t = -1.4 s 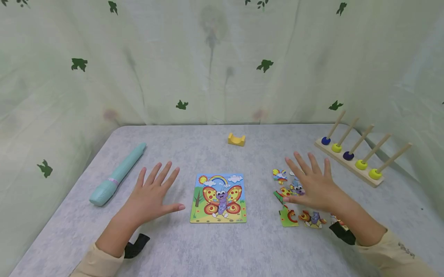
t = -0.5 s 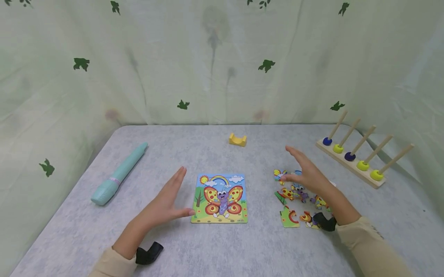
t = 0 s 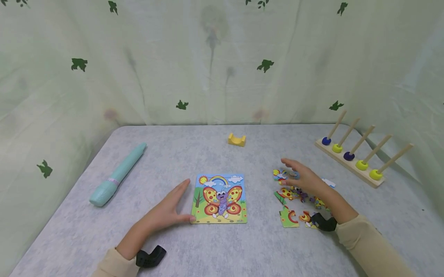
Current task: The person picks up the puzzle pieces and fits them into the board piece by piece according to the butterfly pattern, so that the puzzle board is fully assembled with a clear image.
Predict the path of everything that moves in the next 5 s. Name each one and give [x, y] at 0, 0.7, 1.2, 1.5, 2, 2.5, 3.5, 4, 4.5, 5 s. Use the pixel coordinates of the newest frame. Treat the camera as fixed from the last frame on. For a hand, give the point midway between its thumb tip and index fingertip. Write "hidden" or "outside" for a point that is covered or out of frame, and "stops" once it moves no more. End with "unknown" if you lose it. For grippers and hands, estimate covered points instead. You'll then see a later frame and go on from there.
sun corner puzzle piece: [280, 175] [280, 176] [268, 168] [236, 173] [212, 190] [207, 184] stops
right hand: [274, 171] [275, 174] [262, 167] [232, 173] [205, 189] [205, 189] [201, 183] [209, 178] [261, 161] [294, 162]

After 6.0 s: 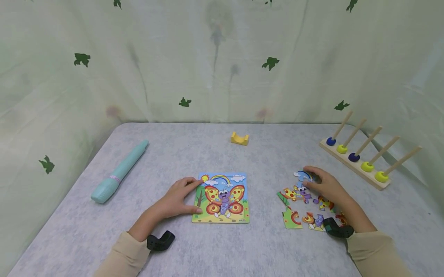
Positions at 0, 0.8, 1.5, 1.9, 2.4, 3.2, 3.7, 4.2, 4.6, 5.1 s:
rainbow puzzle piece: [305, 176] [306, 174] [275, 165] [227, 178] [218, 182] stops
right hand: [296, 174] [299, 173] [268, 166] [222, 177] [215, 182] [212, 184] [225, 175] [294, 162] [316, 172] [321, 183]

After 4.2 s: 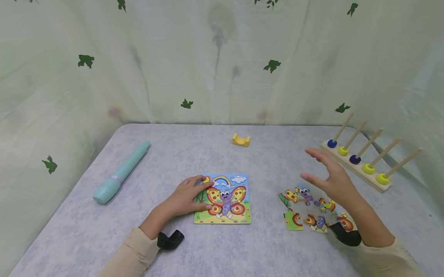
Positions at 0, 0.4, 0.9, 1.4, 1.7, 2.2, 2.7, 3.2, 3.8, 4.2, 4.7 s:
cloud corner puzzle piece: [333, 188] [333, 188] [333, 188] [333, 188] [333, 188] [313, 182] [262, 180] [236, 185] stops
right hand: [296, 163] [318, 174] [322, 185] [320, 187] [320, 186] [301, 180] [252, 181] [228, 187] stops

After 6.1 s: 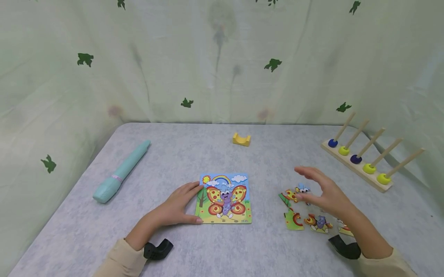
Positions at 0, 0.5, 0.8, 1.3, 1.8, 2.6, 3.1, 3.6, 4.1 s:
treetop and wing puzzle piece: [289, 198] [289, 198] [289, 198] [289, 197] [289, 198] [270, 183] [221, 193] [211, 195] [210, 195]
right hand: [289, 181] [292, 192] [289, 194] [287, 194] [283, 197] [264, 185] [216, 194] [206, 196] [205, 197]

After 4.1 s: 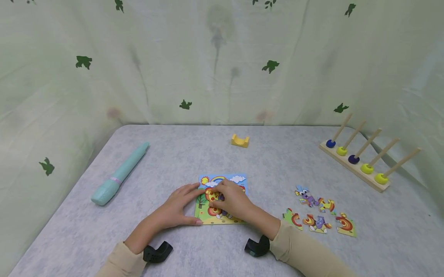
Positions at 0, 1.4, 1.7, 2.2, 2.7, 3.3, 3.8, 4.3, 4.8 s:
butterfly face puzzle piece: [306, 197] [306, 197] [306, 197] [306, 197] [306, 197] [304, 197] [304, 198] [302, 196] [272, 190]
right hand: [204, 198] [264, 185] [284, 186] [292, 190] [296, 197] [295, 194] [294, 195] [294, 192] [266, 187]

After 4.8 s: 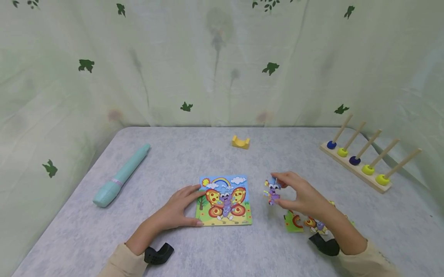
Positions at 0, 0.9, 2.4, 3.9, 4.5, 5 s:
butterfly face puzzle piece: [273, 192] [227, 200] stops
left hand: [198, 207] [201, 204] [209, 211] [209, 211] unknown
right hand: [266, 188] [219, 196] [217, 196] [288, 179] [319, 191] [316, 199]

